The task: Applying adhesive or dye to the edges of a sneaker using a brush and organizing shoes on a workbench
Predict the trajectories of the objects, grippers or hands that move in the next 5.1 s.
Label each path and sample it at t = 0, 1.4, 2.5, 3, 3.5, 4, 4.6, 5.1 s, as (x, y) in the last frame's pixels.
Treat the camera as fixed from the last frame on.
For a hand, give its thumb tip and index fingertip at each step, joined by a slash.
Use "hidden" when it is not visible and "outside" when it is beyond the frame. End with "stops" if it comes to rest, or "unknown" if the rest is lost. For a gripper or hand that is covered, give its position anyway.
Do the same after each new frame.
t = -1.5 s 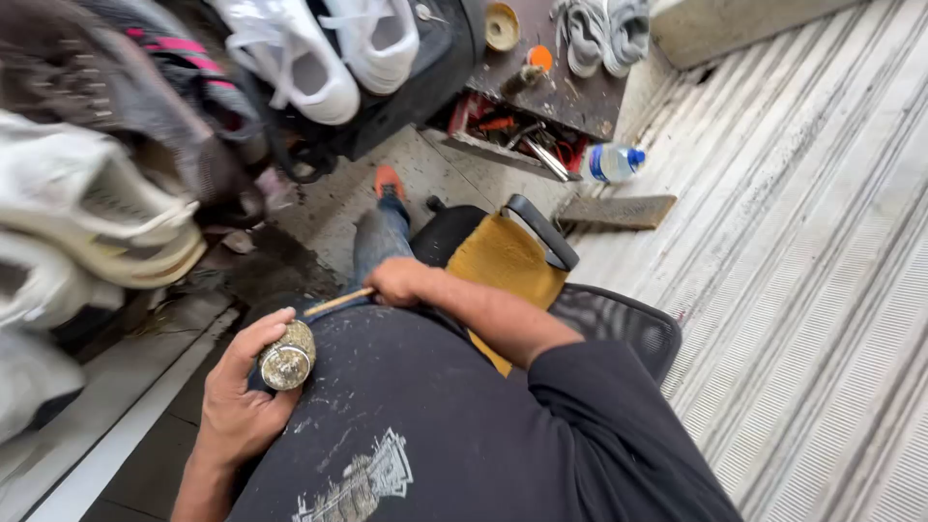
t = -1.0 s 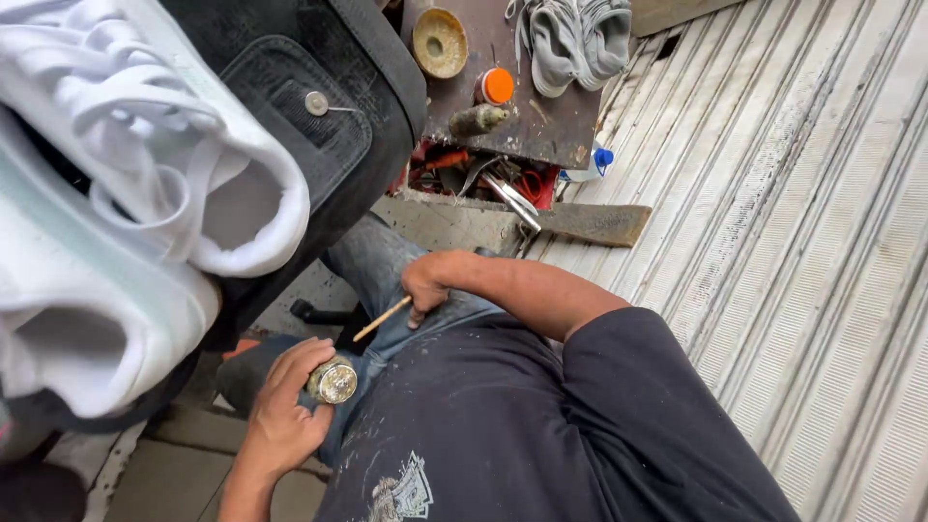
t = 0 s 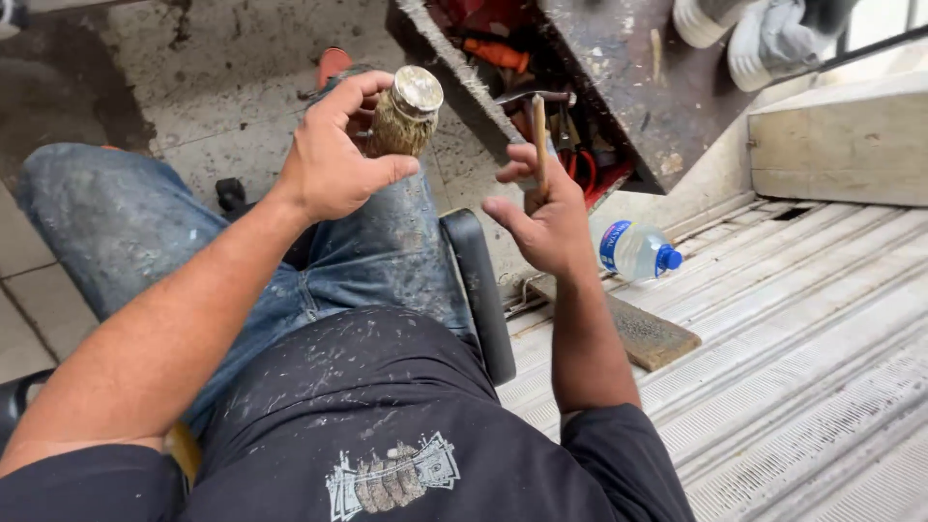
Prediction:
wooden-handled brush: (541, 145) outside (526, 35) outside outside (408, 110) (429, 333) (685, 52)
crusty glass jar with metal lid: (406, 113) (681, 17) (681, 17) (676, 1) outside outside stops
small white plastic jar: hidden outside (269, 153) (281, 159) (310, 148) (416, 149) (418, 268) (556, 64)
orange lid: hidden outside (280, 138) (290, 144) (321, 133) (426, 138) (441, 281) (659, 94)
worn tool drawer: (508, 94) (508, 94) (509, 51) (547, 66) stops
right hand: (487, 202)/(510, 154) outside (534, 111)/(566, 70) (669, 31)/outside outside (403, 140)/(426, 142) (445, 303)/(418, 286) (635, 105)/(674, 78)

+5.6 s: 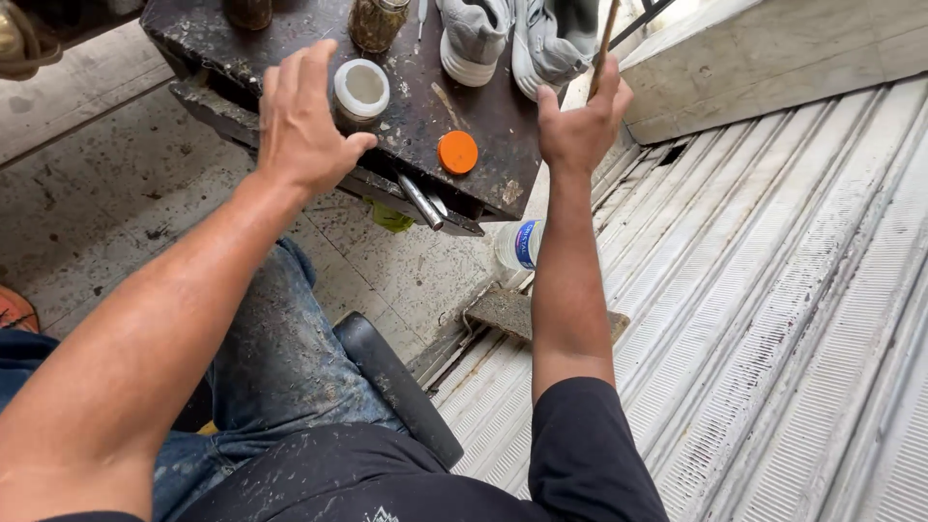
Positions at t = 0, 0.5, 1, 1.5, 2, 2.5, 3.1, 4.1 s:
wooden-handled brush: (603, 51) (611, 126) (409, 448) (435, 317) (464, 220) (451, 78) (456, 60) (422, 235)
gray mesh sneaker: (558, 41) (597, 79) (237, 360) (207, 394) (210, 385) (192, 409) (187, 412) (204, 411)
left hand: (370, 134)/(327, 45) (285, 267)/(259, 219) (226, 297)/(176, 249) (211, 316)/(178, 281) (230, 277)/(185, 277) (231, 282)/(193, 291) (233, 284)/(200, 286) (246, 280)/(209, 269)
right hand: (540, 90)/(603, 57) (552, 149)/(586, 156) (348, 452)/(334, 400) (386, 303)/(373, 306) (413, 212)/(408, 204) (401, 94)/(393, 95) (404, 78)/(404, 70) (382, 234)/(394, 221)

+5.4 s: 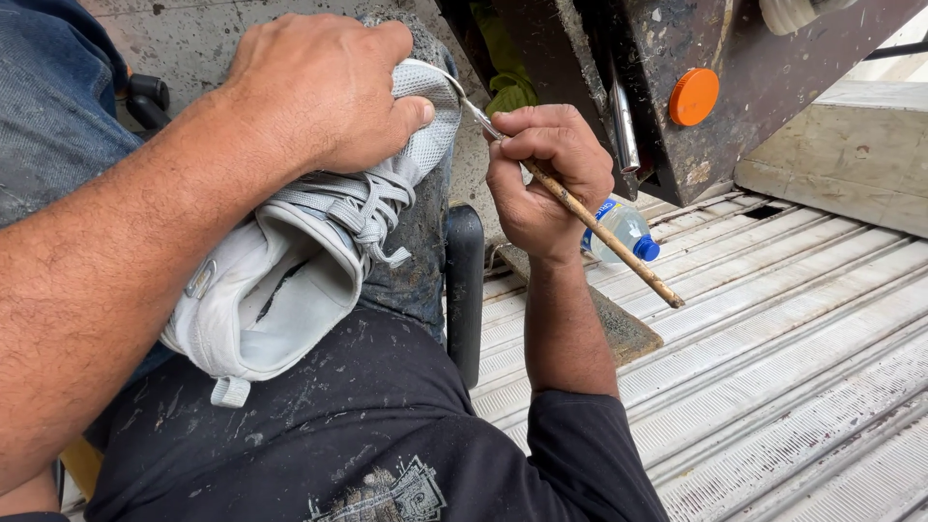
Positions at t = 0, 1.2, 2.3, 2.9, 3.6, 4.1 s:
wooden-handled brush: (568, 199) (587, 195) (576, 193) (585, 167) (552, 153) (561, 148)
gray mesh sneaker: (319, 232) (324, 231) (329, 225) (332, 218) (341, 310) (336, 314)
left hand: (427, 110)/(382, 67) (428, 109)/(384, 69) (433, 107)/(387, 67) (440, 111)/(385, 75) (470, 220)/(388, 176) (469, 211)/(388, 170)
right hand: (505, 138)/(504, 155) (510, 139)/(518, 157) (506, 135)/(516, 155) (525, 151)/(528, 161) (486, 207)/(454, 205) (478, 200)/(459, 204)

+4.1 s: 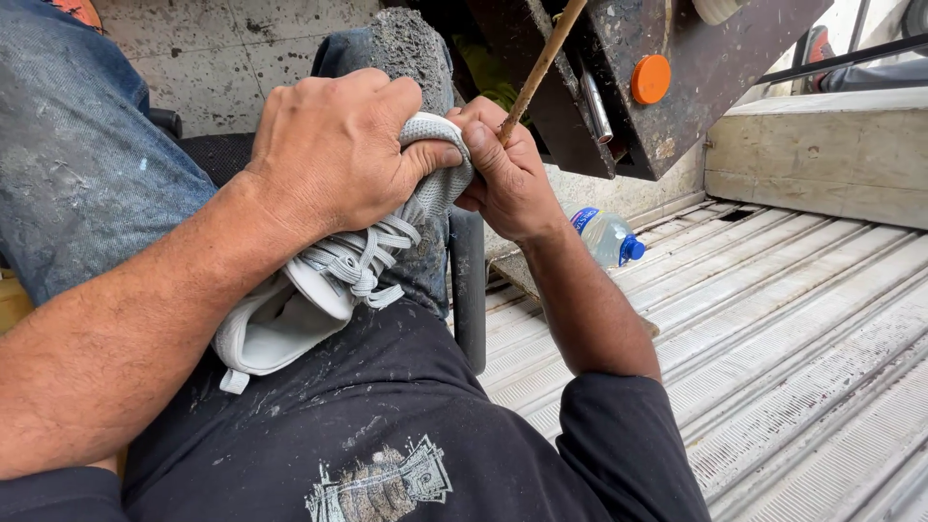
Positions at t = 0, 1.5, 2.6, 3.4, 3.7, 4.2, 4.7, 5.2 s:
wooden-handled brush: (534, 80) (526, 131) (526, 126) (585, 74) (490, 39) (494, 39) (537, 17) (537, 34)
gray mesh sneaker: (348, 249) (320, 191) (317, 187) (327, 171) (341, 195) (362, 188) (358, 175) (362, 190)
left hand: (461, 153)/(389, 125) (406, 77)/(360, 55) (406, 77)/(362, 57) (403, 78)/(373, 61) (434, 127)/(398, 101) (455, 129)/(391, 104) (470, 112)/(410, 85) (469, 105)/(395, 81)
right hand: (468, 127)/(452, 144) (458, 83)/(460, 97) (458, 83)/(461, 95) (500, 89)/(499, 93) (444, 86)/(426, 101) (463, 101)/(446, 109) (493, 104)/(458, 94) (491, 106)/(454, 90)

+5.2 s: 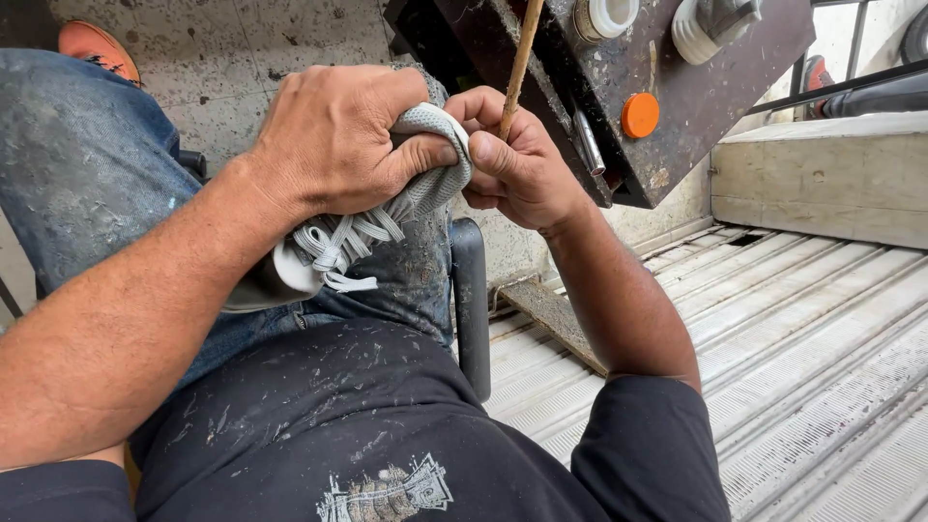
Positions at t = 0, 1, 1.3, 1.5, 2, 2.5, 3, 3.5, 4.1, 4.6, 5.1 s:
wooden-handled brush: (518, 75) (481, 140) (495, 135) (497, 135) (634, 135) (738, 33) outside (716, 7) (643, 147) (538, 167) (533, 169)
gray mesh sneaker: (362, 218) (311, 237) (340, 246) (351, 245) (337, 221) (330, 214) (335, 212) (338, 223) (345, 230) stops
left hand: (460, 139)/(394, 119) (445, 211)/(397, 167) (444, 198)/(391, 171) (446, 190)/(383, 171) (424, 142)/(374, 130) (403, 124)/(365, 117) (401, 119)/(369, 104) (413, 137)/(384, 106) (403, 142)/(387, 113) stops
right hand: (477, 140)/(446, 126) (453, 211)/(439, 187) (456, 198)/(438, 181) (456, 189)/(437, 178) (588, 122)/(536, 129) (673, 19)/(669, 8) outside outside (588, 121)/(611, 124) (484, 144)/(505, 148) (477, 139)/(494, 149)

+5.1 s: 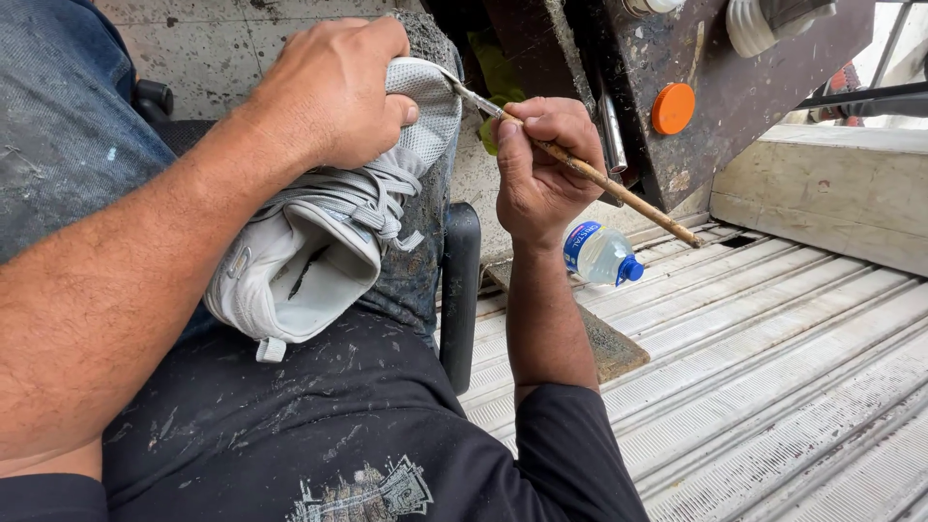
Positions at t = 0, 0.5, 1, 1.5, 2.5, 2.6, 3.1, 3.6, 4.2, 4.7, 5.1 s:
wooden-handled brush: (574, 162) (569, 161) (591, 180) (571, 153) (491, 69) (491, 71) (487, 67) (505, 81) (484, 90) (487, 86) (540, 88)
gray mesh sneaker: (336, 206) (333, 206) (336, 207) (338, 204) (368, 196) (370, 196) (374, 196) (368, 202) (357, 203) (359, 204) (384, 197)
left hand: (410, 109)/(392, 65) (412, 110)/(393, 66) (413, 108)/(393, 61) (416, 110)/(397, 64) (456, 128)/(426, 91) (459, 130)/(430, 91) (469, 129)/(420, 98) (468, 138)/(421, 101) (474, 148)/(429, 104) (471, 143)/(420, 106) (465, 84)/(424, 65)
right hand: (511, 117)/(531, 132) (503, 112)/(520, 130) (522, 127)/(538, 145) (504, 107)/(520, 124) (475, 95)/(452, 120) (474, 103)/(457, 123) (483, 97)/(469, 123) (485, 112)/(467, 132) (479, 129)/(466, 136) (476, 123)/(460, 131) (535, 148)/(471, 106)

